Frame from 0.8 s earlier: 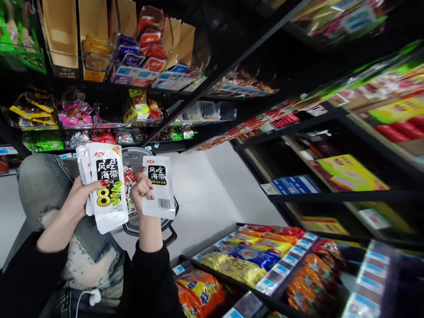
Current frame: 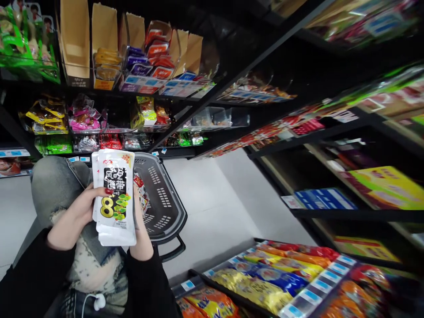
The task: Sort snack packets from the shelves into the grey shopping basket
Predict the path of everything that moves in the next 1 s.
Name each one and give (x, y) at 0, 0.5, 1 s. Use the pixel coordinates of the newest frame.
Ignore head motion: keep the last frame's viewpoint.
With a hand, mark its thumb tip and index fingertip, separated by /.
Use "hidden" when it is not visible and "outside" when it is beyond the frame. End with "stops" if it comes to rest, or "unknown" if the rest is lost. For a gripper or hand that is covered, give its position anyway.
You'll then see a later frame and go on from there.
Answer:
left hand: (110, 192)/(114, 180) (121, 190)/(121, 181) (117, 188)/(118, 180)

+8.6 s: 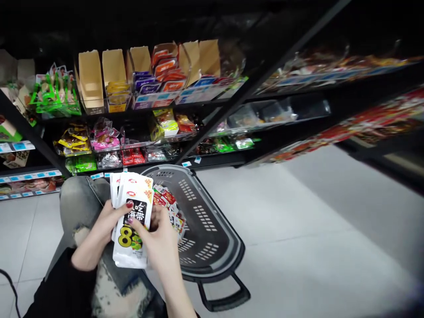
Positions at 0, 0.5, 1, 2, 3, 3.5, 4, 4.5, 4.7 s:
stack of white seaweed snack packets: (132, 219) (129, 216) (133, 224) (135, 229) (129, 209) (129, 211) (131, 216) (123, 210) (122, 210)
white seaweed snack packet: hidden (152, 219) (192, 225) hidden hidden hidden hidden hidden hidden
left hand: (135, 202)/(134, 199) (139, 209)/(137, 200) (129, 207)/(127, 192) (131, 210)/(130, 199) (126, 201)/(125, 193) (126, 203)/(128, 195) (130, 206)/(129, 199) (132, 198)/(134, 199) (134, 201)/(137, 200)
right hand: (131, 216)/(144, 211) (149, 210)/(158, 209) (177, 208)/(176, 208) (147, 193)/(144, 192) (175, 206)/(172, 212) unknown

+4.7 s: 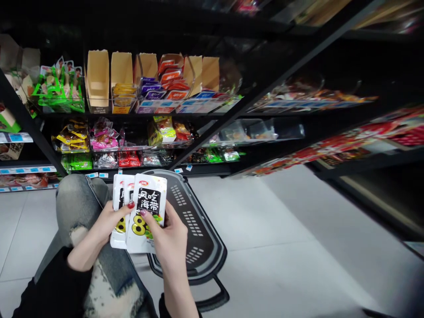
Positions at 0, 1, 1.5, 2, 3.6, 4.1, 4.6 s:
stack of white seaweed snack packets: (122, 210) (129, 216) (129, 216) (132, 219) (127, 213) (126, 214) (132, 219)
white seaweed snack packet: (147, 213) (191, 221) hidden hidden hidden hidden hidden
white seaweed snack packet: hidden hidden hidden hidden (167, 215) (149, 211) hidden
left hand: (136, 202)/(137, 202) (130, 201)/(130, 198) (127, 205)/(125, 195) (129, 205)/(126, 197) (124, 196)/(127, 193) (124, 196)/(128, 194) (136, 204)/(138, 209)
right hand: (142, 207)/(147, 196) (166, 208)/(178, 214) unknown

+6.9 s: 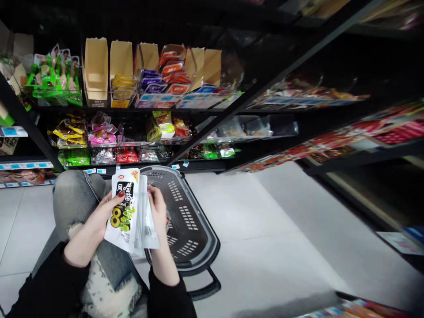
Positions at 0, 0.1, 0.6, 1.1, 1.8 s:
white seaweed snack packet: hidden hidden (140, 206) (172, 207) (184, 203)
left hand: (126, 195)/(127, 190) (127, 195)/(126, 190) (132, 197)/(131, 189) (125, 190)/(123, 187) (117, 188)/(127, 188)
right hand: (148, 190)/(142, 190) (158, 194)/(151, 188) (140, 207)/(147, 198) (174, 207)/(173, 202) (167, 195)/(170, 206)

